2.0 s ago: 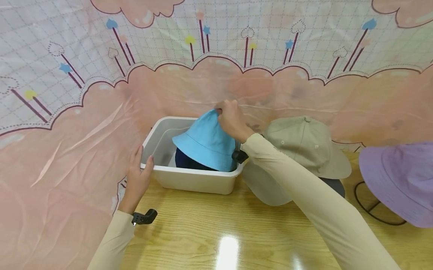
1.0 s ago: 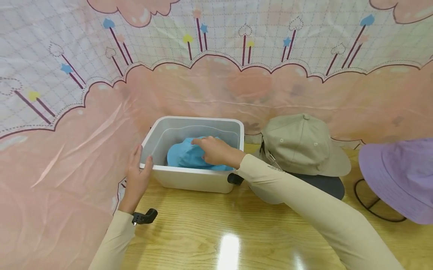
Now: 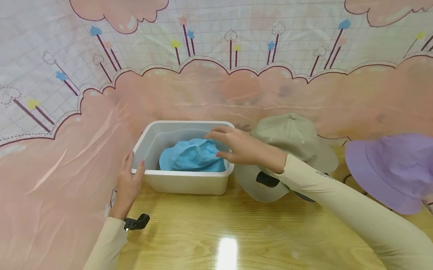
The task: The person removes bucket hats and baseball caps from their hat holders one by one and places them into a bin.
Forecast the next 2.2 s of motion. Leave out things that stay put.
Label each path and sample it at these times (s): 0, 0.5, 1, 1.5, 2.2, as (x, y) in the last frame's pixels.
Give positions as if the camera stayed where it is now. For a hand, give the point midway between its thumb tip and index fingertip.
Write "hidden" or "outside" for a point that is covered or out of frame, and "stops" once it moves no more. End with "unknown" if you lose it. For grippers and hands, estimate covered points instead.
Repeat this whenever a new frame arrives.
right hand: (205, 147) (232, 141) (266, 140) (307, 142) (356, 145)

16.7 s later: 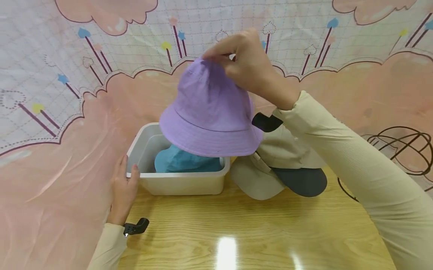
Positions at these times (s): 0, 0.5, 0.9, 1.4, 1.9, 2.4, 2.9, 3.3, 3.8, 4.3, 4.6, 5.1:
purple bucket hat: (212, 112) (189, 129) (188, 136) (182, 141) (185, 150) (185, 154) (190, 154) stops
right hand: (204, 58) (181, 83) (178, 96) (179, 105) (179, 126) (175, 143) (193, 131) (210, 126) (226, 125) (242, 122) (250, 123) (264, 125)

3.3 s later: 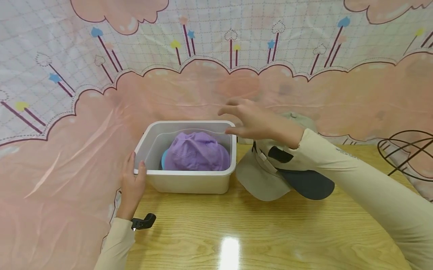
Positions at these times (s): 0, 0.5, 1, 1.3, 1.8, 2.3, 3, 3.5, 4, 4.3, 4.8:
khaki baseball cap: (284, 150) (284, 150) (284, 150) (284, 150) (284, 150) (291, 144) (293, 143) (295, 132) (293, 119) (290, 112) (280, 99)
right hand: (217, 124) (234, 123) (250, 121) (258, 122) (273, 124) (285, 125) (290, 116) (300, 101) (302, 88) (302, 78) (293, 60)

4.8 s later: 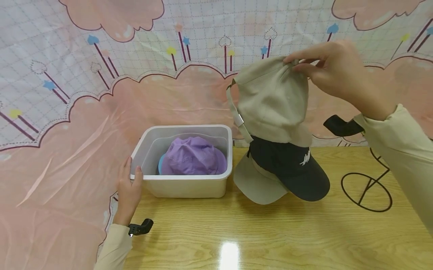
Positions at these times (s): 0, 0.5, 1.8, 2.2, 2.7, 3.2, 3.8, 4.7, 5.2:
khaki baseball cap: (272, 102) (248, 99) (183, 121) (177, 127) (178, 145) (177, 150) (183, 154) stops
right hand: (285, 65) (258, 60) (187, 85) (178, 98) (176, 115) (175, 123) (176, 130) (186, 124) (204, 119)

